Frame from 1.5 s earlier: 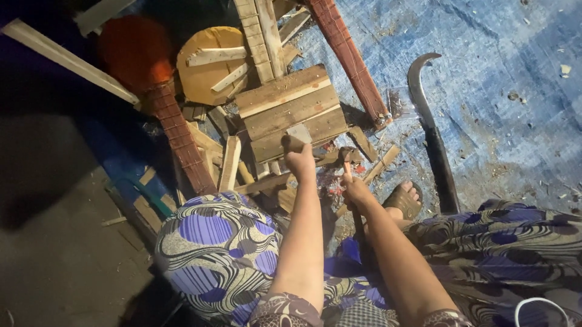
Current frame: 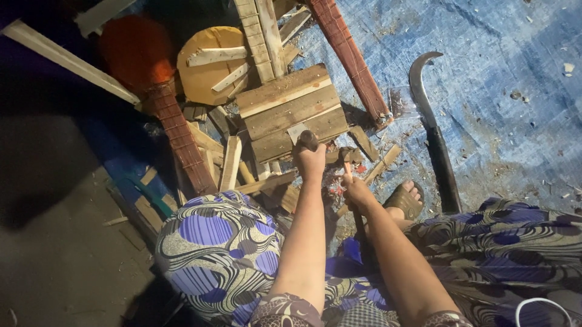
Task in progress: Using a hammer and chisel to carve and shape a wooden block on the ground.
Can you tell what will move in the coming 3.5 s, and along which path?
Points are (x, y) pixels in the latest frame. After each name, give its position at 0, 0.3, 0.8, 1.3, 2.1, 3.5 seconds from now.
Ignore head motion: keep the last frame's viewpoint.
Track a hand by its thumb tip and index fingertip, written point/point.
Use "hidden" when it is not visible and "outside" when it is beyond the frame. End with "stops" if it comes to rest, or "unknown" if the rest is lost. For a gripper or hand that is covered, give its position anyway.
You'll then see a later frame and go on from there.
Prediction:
claw hammer: (348, 171) (348, 171) (348, 169) (412, 150) (344, 155) (350, 170)
chisel with dark handle: (308, 142) (309, 142) (322, 140) (327, 142) (328, 146) (285, 135)
left hand: (319, 146)/(314, 139) (322, 145)/(317, 142) (333, 146)/(323, 136) (334, 149)/(330, 140) (337, 149)/(335, 140) (297, 130)/(291, 129)
right hand: (346, 174)/(341, 185) (346, 174)/(342, 185) (345, 172)/(341, 183) (400, 159)/(376, 151) (346, 172)/(346, 161) (348, 170)/(342, 180)

